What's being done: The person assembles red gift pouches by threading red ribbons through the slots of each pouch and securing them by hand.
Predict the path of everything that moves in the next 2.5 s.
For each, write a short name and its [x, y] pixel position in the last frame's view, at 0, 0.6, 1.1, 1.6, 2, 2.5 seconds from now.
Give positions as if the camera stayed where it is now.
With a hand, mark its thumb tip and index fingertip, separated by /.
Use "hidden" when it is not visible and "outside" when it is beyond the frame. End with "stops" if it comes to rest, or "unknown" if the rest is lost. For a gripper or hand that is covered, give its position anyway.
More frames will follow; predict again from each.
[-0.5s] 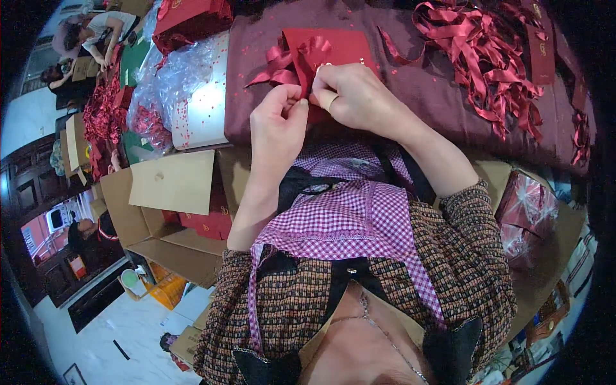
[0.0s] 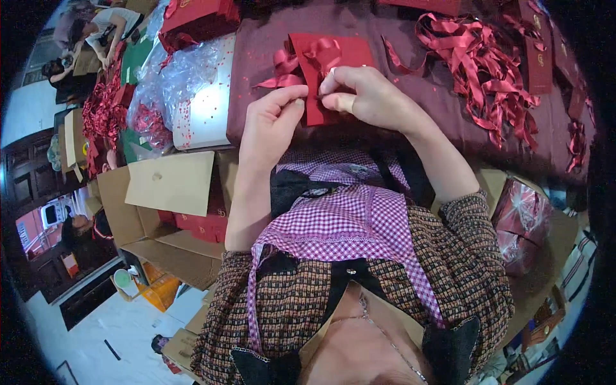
red gift pouches with ribbons: [335, 77] [337, 82] [347, 138] [358, 135] [348, 99] outside
left hand: [302, 101]/[307, 91] [305, 104]/[305, 99] [301, 125]/[306, 119] [243, 86]/[249, 84] [315, 84]/[321, 69] outside
right hand: [328, 99]/[328, 93] [336, 104]/[331, 89] [330, 123]/[331, 115] [338, 104]/[341, 98] [349, 51]/[347, 30] unknown

